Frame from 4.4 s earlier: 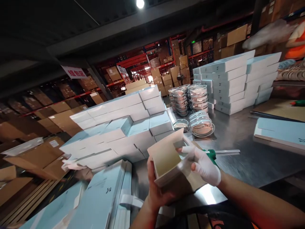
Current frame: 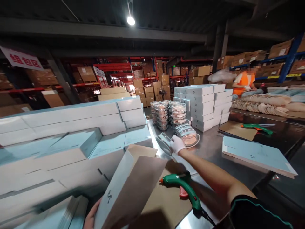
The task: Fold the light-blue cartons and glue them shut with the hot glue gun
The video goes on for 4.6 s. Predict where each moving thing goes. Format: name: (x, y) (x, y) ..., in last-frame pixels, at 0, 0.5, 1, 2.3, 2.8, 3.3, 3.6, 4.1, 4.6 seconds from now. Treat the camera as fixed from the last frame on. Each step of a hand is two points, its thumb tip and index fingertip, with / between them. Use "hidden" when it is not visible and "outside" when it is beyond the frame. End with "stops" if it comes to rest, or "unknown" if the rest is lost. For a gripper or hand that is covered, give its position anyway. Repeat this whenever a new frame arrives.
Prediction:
light-blue carton: hidden hidden (142, 219) (141, 204) (144, 201) (148, 204) (148, 205) (151, 213) (206, 182)
green hot glue gun: (182, 184) (182, 184) (182, 184) (178, 182) (173, 176) (180, 181) (184, 182) stops
round clear plastic container: (165, 143) (175, 187) (140, 206) hidden hidden hidden hidden hidden hidden
right hand: (169, 141)/(170, 141) (170, 171)/(170, 178) (157, 217)/(151, 186) (172, 199)/(171, 195) (169, 192)/(173, 195) (173, 170)/(175, 170) (155, 195)/(153, 178) (164, 217)/(158, 177) (233, 189)/(213, 169)

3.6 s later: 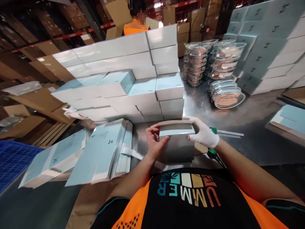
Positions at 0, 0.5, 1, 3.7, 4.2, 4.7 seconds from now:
light-blue carton: (176, 140) (178, 145) (244, 142) hidden hidden hidden
left hand: (168, 138)/(160, 130) (169, 139)/(172, 135) (234, 126)/(226, 114) (221, 165)/(223, 159) (224, 171)/(228, 161) (220, 164)/(228, 155)
right hand: (183, 136)/(182, 124) (188, 151)/(186, 125) (282, 159)/(255, 135) outside outside (240, 156)/(237, 145)

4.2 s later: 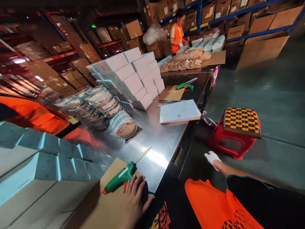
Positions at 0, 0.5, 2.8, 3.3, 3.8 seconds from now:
left hand: (149, 191)/(145, 180) (144, 187)/(142, 175) unknown
right hand: (200, 143)/(203, 144) (151, 164)/(147, 156) unknown

